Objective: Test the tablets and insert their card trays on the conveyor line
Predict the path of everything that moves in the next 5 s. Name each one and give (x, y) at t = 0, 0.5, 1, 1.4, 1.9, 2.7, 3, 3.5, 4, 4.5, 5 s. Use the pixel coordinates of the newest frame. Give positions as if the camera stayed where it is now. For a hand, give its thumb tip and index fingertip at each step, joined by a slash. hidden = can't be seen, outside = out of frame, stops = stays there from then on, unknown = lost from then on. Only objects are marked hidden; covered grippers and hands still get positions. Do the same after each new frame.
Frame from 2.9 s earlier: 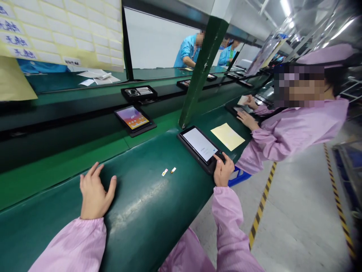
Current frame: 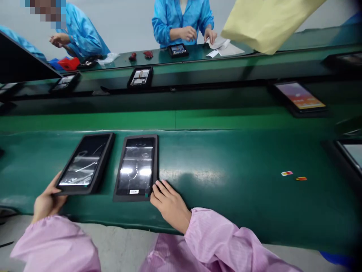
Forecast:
black tablet with white label: (137, 166) (155, 167) (231, 181) (236, 180) (254, 167) (276, 161) (292, 166) (322, 189) (316, 190) (320, 184) (281, 167)
black tablet with screen film: (86, 162) (96, 173) stops
black foam tray: (137, 170) (158, 172) (237, 185) (244, 199) stops
black foam tray: (88, 165) (88, 178) stops
small white and red card: (287, 173) (287, 173) (287, 173) (287, 173) (287, 173) (286, 174) (296, 171) (342, 173) (319, 171) (304, 153) (293, 140)
left hand: (64, 188)/(64, 168) (143, 167)/(141, 160) (211, 165)/(202, 153) (211, 145)/(207, 148) unknown
right hand: (156, 200)/(151, 195) (184, 199)/(175, 194) (254, 175)/(251, 162) (256, 174)/(254, 159) (280, 180)/(285, 153) (291, 170)/(294, 173) (307, 167)/(306, 171) outside (351, 178)/(340, 186) (329, 175)/(314, 184) (308, 201)/(320, 180)

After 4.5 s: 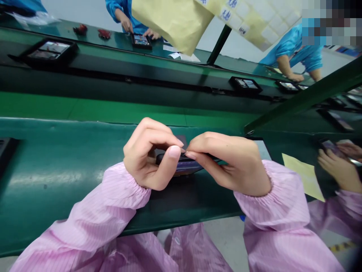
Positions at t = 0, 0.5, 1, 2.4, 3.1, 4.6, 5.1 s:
black tablet with white label: (186, 164) (183, 154) (178, 147) (187, 163) (185, 163) (192, 165) (176, 148)
small white and red card: (184, 140) (184, 130) (174, 111) hidden hidden (181, 126) (227, 114)
left hand: (182, 148)/(182, 147) (166, 118)/(181, 122) (158, 103)/(173, 112) (181, 131)/(177, 130) (181, 132)/(176, 131) (182, 129)/(171, 129) (153, 119)/(174, 119)
right hand: (192, 156)/(187, 165) (195, 180)/(196, 162) (200, 160)/(197, 141) (188, 139)/(188, 141) (186, 138)/(183, 142) (184, 136)/(185, 138) (234, 117)/(227, 121)

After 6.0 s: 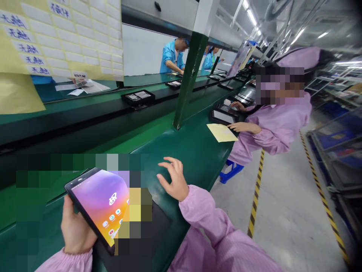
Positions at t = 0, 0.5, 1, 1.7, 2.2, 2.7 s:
small white and red card: (163, 162) (173, 166) stops
left hand: (70, 195)/(94, 185) (71, 195)/(96, 183) (68, 196)/(105, 181) (66, 201)/(102, 184) (63, 202)/(100, 185) (65, 202)/(103, 184)
right hand: (159, 175)/(159, 165) (143, 200)/(138, 191) (137, 229)/(121, 222) (111, 269)/(104, 224) outside/(108, 230) (103, 256)/(105, 213)

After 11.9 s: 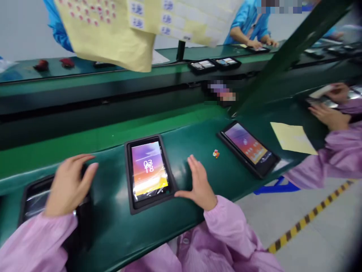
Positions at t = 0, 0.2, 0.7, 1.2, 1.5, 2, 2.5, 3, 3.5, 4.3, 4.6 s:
black tablet with white label: (247, 146) (247, 146) (246, 149) (251, 156) (249, 156) (187, 154) stops
black tablet with screen film: (149, 169) (149, 169) (149, 169) (154, 183) (153, 186) (137, 177) (136, 186) (121, 207) (109, 219) (114, 212) (128, 191)
black foam tray: (250, 152) (250, 152) (250, 155) (255, 163) (253, 164) (190, 162) stops
small white and red card: (215, 153) (215, 153) (215, 153) (215, 153) (215, 153) (216, 153) (216, 154) (152, 168) (109, 189) (116, 169) (118, 164)
right hand: (178, 193)/(192, 158) (254, 144)/(262, 138) (276, 143)/(276, 139) (275, 166)/(275, 159) (272, 169)/(272, 160) (211, 161)/(209, 154) (214, 150)/(218, 152) (151, 169)/(157, 167) (90, 201)/(94, 205) (94, 206)/(100, 208) (116, 168)/(112, 151)

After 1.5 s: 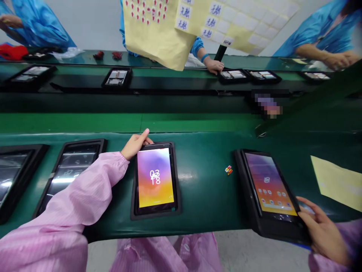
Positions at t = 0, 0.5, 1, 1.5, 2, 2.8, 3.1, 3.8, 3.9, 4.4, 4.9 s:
black tablet with white label: (268, 184) (196, 159) stops
black tablet with screen film: (155, 178) (143, 162) (141, 169) (124, 182) (112, 187) (117, 185) (133, 172) (153, 151) stops
black foam tray: (270, 195) (197, 167) stops
small white and red card: (228, 168) (228, 169) (227, 170) (159, 157) (118, 163) (128, 150) (131, 146) (151, 123) stops
small orange card: (230, 172) hidden hidden hidden hidden hidden hidden hidden hidden (229, 173) (220, 162)
left hand: (150, 128)/(153, 145) (118, 108)/(135, 128) (139, 151)/(139, 148) (105, 150)/(107, 150) (92, 160)/(93, 162) (94, 158)/(95, 161) (96, 146)/(120, 146) (141, 133)/(143, 127) (144, 159)/(151, 148) (179, 125)/(179, 125) (189, 131)/(183, 139)
right hand: (295, 209)/(299, 199) (220, 174)/(220, 166) (227, 164)/(231, 168) (157, 156)/(163, 156) (102, 166)/(104, 169) (104, 171)/(107, 175) (129, 146)/(129, 132) (215, 155)/(210, 147) (225, 158)/(219, 150) (230, 168)/(232, 171) (229, 162)/(223, 163)

